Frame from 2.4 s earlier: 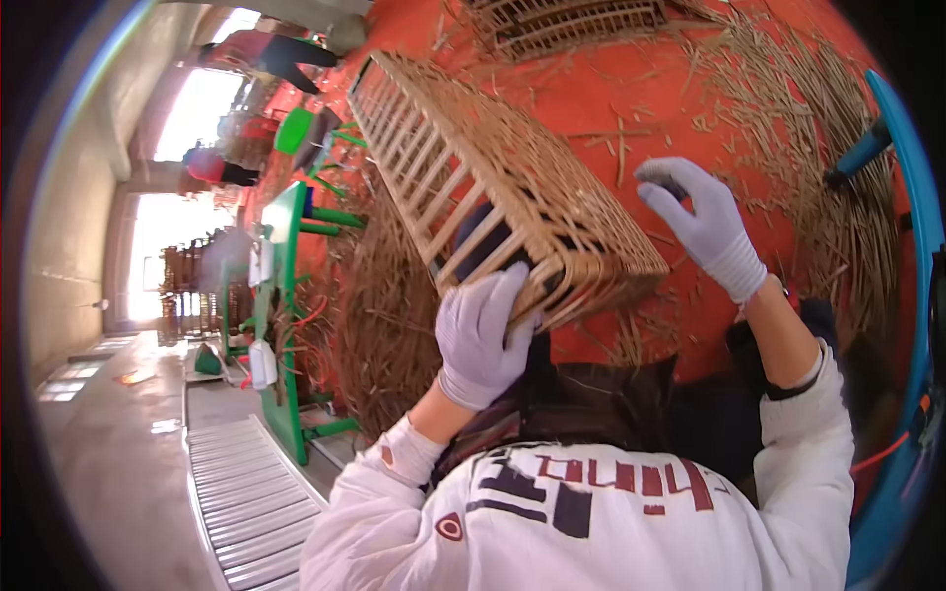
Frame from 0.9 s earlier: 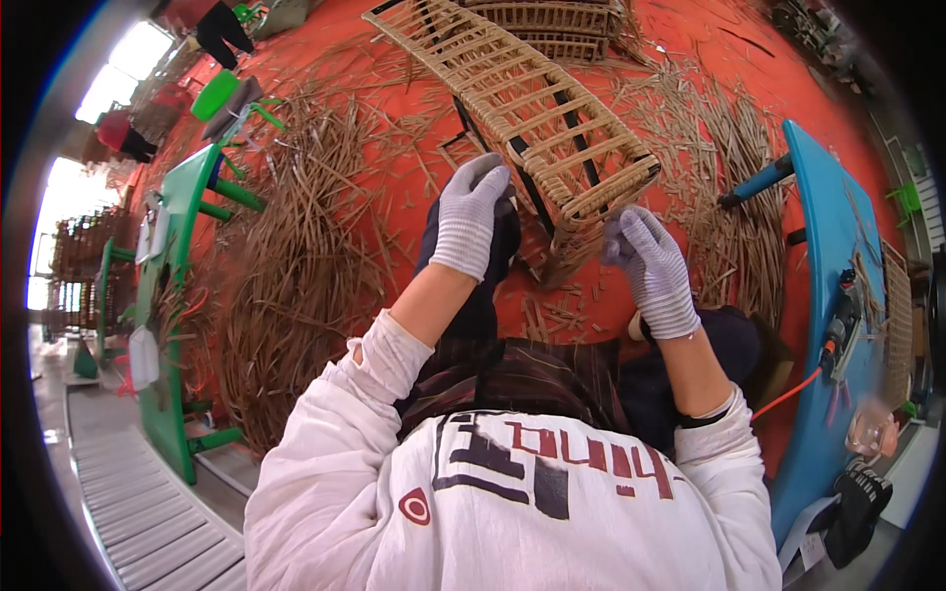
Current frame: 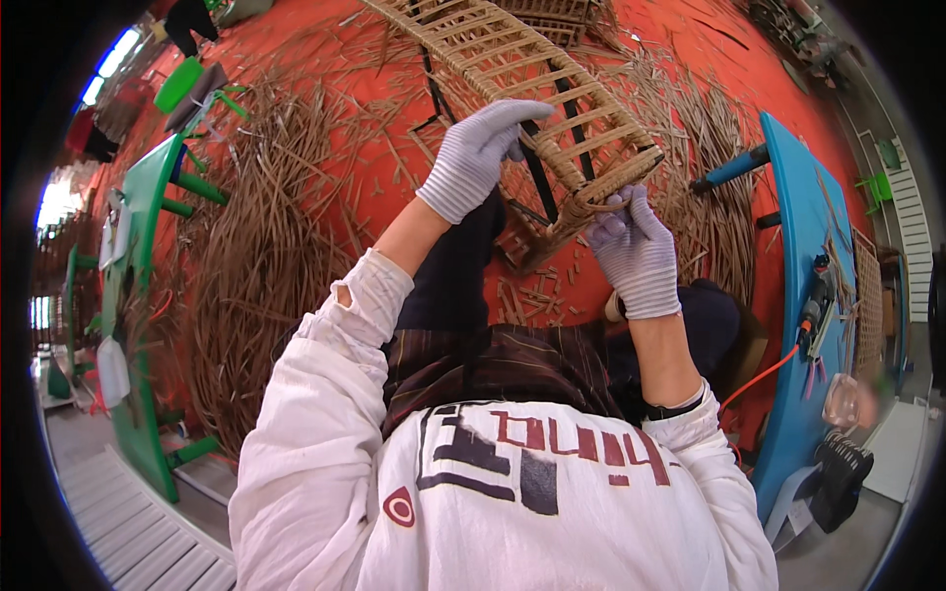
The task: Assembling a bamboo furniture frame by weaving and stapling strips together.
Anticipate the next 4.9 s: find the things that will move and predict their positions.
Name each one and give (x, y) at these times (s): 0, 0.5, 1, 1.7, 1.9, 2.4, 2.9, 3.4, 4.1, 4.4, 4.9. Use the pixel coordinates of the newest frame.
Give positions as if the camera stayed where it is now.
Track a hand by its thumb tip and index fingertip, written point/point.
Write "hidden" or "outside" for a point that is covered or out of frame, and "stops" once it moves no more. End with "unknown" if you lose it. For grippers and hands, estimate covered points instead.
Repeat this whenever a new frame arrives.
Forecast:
woven bamboo panel on black metal frame: (525, 111) (535, 120) (539, 113) (530, 110) (527, 108) (533, 104) (539, 107) (571, 113) (476, 129) (438, 133) (417, 129)
left hand: (514, 132)/(545, 118) (501, 76)/(524, 93) (495, 81)/(516, 101) (578, 209)/(560, 184) (569, 195)/(562, 179) (573, 198)/(566, 174) (570, 198)/(559, 169) (609, 202)/(617, 161) (472, 264)/(457, 243) (453, 286)/(430, 268) (597, 236)/(578, 204)
right hand: (643, 188)/(628, 193) (645, 192)/(633, 197) (650, 184)/(636, 188) (601, 210)/(607, 169) (602, 210)/(606, 172) (599, 209)/(607, 173) (598, 209)/(602, 167) (637, 177)/(646, 142) (507, 234)/(528, 190) (468, 272)/(488, 213) (610, 186)/(602, 145)

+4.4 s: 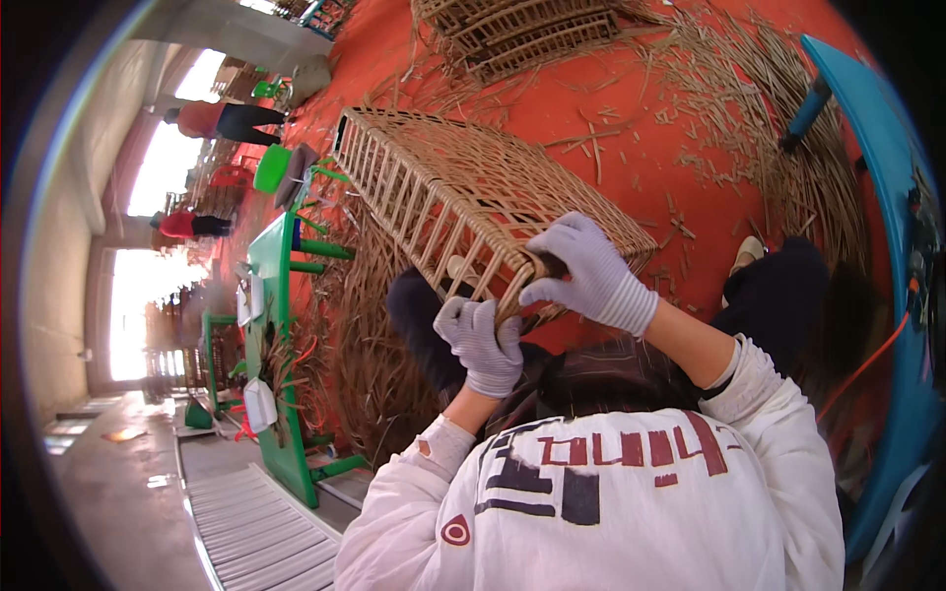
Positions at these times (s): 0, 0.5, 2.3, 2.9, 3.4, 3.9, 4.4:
woven bamboo panel on black metal frame: (473, 192) (473, 182) (553, 221) (555, 209) (555, 186) (546, 185) (548, 190)
left hand: (520, 314)/(498, 302) (655, 238)/(627, 212) (437, 306)/(444, 303) (441, 313)/(438, 316) (468, 263)/(479, 275) (606, 248)/(607, 229) (608, 249)/(608, 240)
right hand: (529, 301)/(536, 246) (652, 185)/(633, 146) (670, 175)/(684, 206) (685, 180)/(694, 206) (683, 214)/(687, 217) (648, 233)/(640, 224) (645, 235)/(639, 227)

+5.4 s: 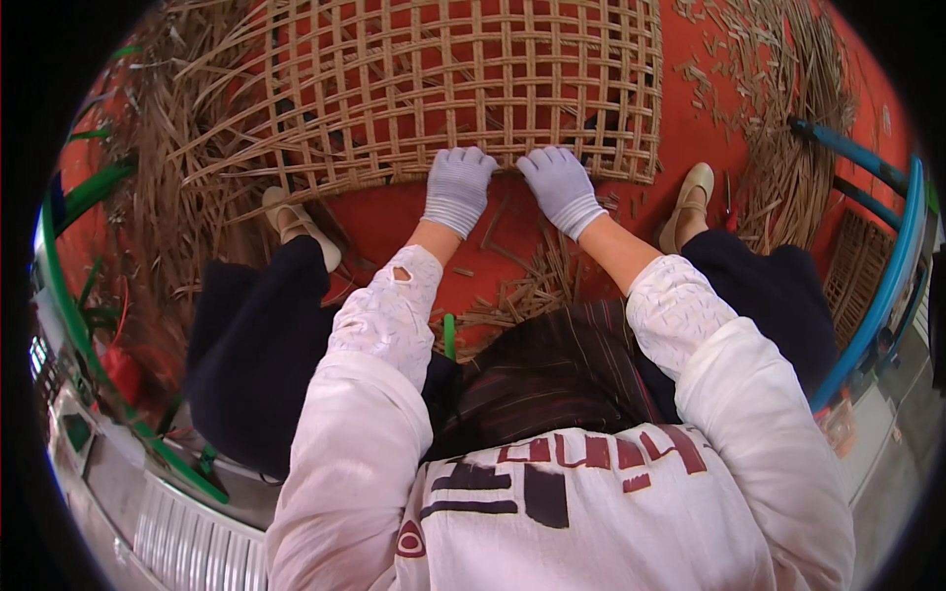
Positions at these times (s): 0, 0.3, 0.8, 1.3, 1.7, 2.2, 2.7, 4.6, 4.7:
woven bamboo panel on black metal frame: (458, 77) (445, 69) (444, 83) (439, 85) (439, 87) (429, 82) (460, 74) (605, 402) (604, 402)
left hand: (487, 174)/(493, 165) (415, 183)/(411, 157) (397, 179)/(395, 163) (339, 194)/(330, 171) (337, 189)/(334, 175) (319, 195)/(314, 185) (298, 179)/(297, 176) (125, 386)/(108, 387) (130, 390)/(108, 393)
right hand: (535, 176)/(525, 164) (504, 176)/(494, 162) (462, 172)/(449, 163) (429, 170)/(424, 159) (378, 178)/(365, 169) (375, 174)/(366, 161) (672, 139)/(675, 147) (704, 406)/(731, 388) (705, 406)/(731, 389)

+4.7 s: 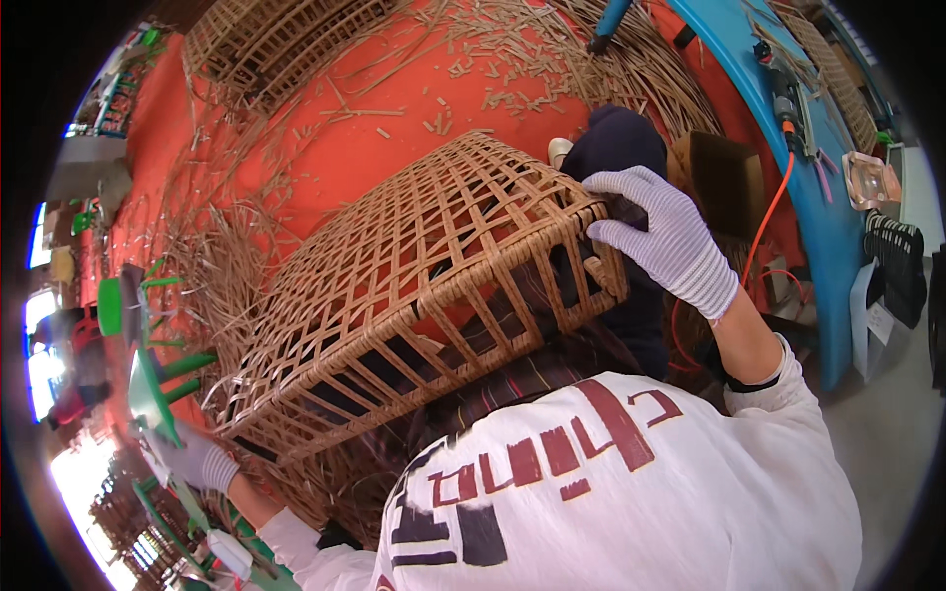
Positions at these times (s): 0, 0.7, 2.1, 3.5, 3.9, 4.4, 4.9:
woven bamboo panel on black metal frame: (429, 281) (401, 289) (365, 316) (316, 363) (317, 355) (392, 294) (392, 290)
left hand: (182, 414)/(169, 420) (532, 267)/(515, 238) (460, 314)/(442, 295) (297, 412)/(277, 400) (270, 439)/(243, 425) (281, 434)/(250, 415) (300, 342)/(277, 310)
right hand: (601, 225)/(596, 181) (571, 245)/(559, 215) (520, 272)/(513, 244) (395, 346)/(377, 331) (398, 344)/(378, 327) (539, 145)/(545, 124) (538, 152)/(522, 165)

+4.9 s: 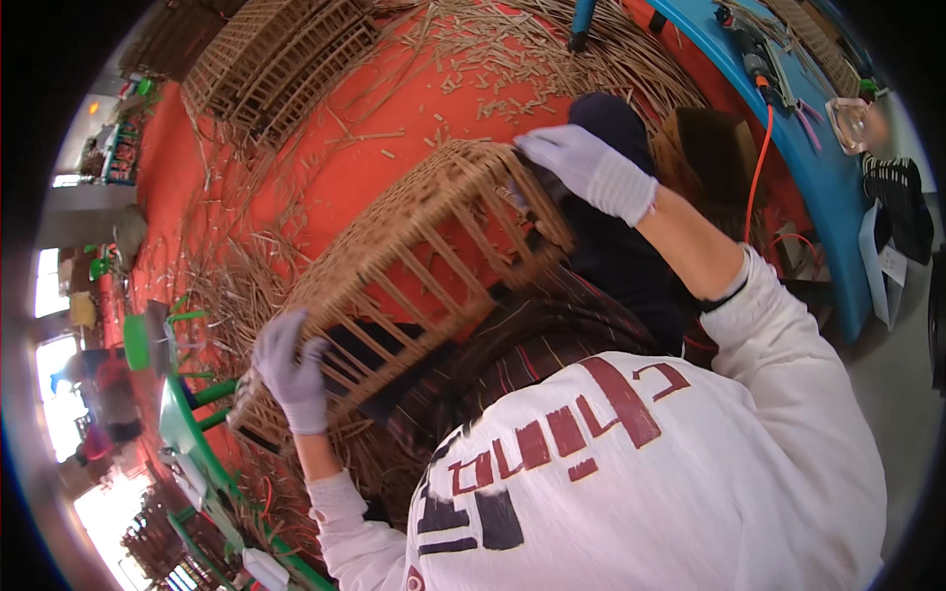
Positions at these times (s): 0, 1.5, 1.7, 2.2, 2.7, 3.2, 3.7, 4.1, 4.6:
woven bamboo panel on black metal frame: (406, 281) (332, 163) (331, 162) (322, 179) (313, 179) (319, 186) (297, 247) (313, 314) (345, 352)
left hand: (326, 339)/(304, 311) (217, 197)/(217, 187) (217, 197)/(218, 189) (222, 202)/(222, 193) (224, 196)/(224, 189) (233, 206)/(233, 196) (190, 359)/(178, 364) (210, 407)/(228, 401) (222, 430)/(221, 425)
right hand: (521, 144)/(510, 158) (437, 88)/(429, 69) (424, 66)/(418, 55) (387, 42)/(395, 29) (437, 64)/(438, 55) (440, 55)/(451, 53) (466, 69)/(462, 85) (519, 99)/(506, 113) (575, 152)/(567, 180)

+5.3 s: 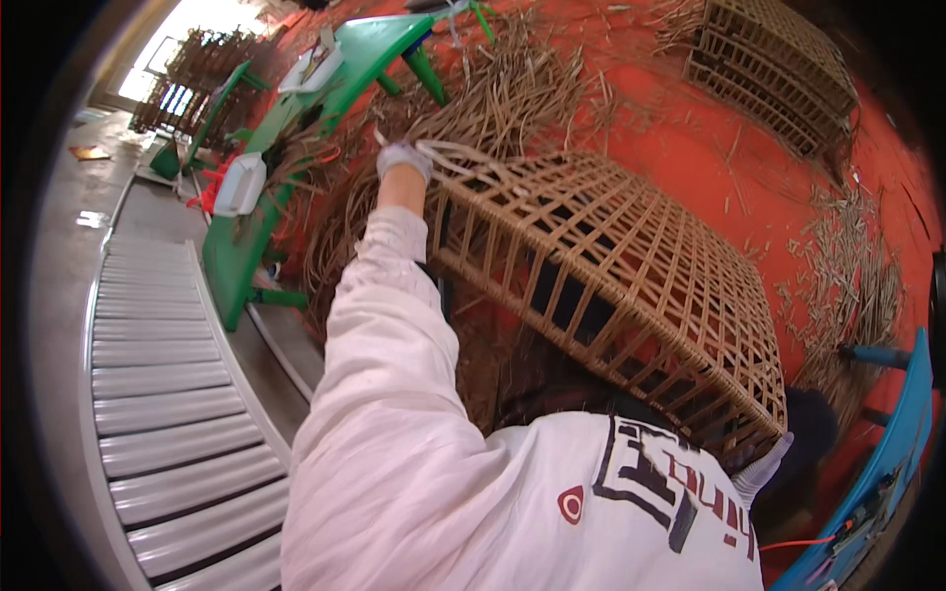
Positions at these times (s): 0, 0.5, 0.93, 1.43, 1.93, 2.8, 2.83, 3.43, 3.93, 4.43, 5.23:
woven bamboo panel on black metal frame: (621, 281) (629, 286) (654, 266) (776, 194) (798, 291) (797, 275) (797, 275) (785, 256) (792, 248) (760, 233) (756, 250)
left hand: (419, 169)/(421, 165) (402, 162)/(421, 172) (477, 99)/(473, 113) unknown
right hand: (790, 434)/(763, 435) (792, 431)/(761, 437) (801, 433)/(776, 426) (754, 409)/(734, 390) (756, 379)/(750, 374) (789, 348)/(787, 338) (789, 350)/(786, 340) (856, 348)/(851, 339) (915, 285)/(908, 282) (910, 241)/(900, 239) (928, 293)/(912, 283)

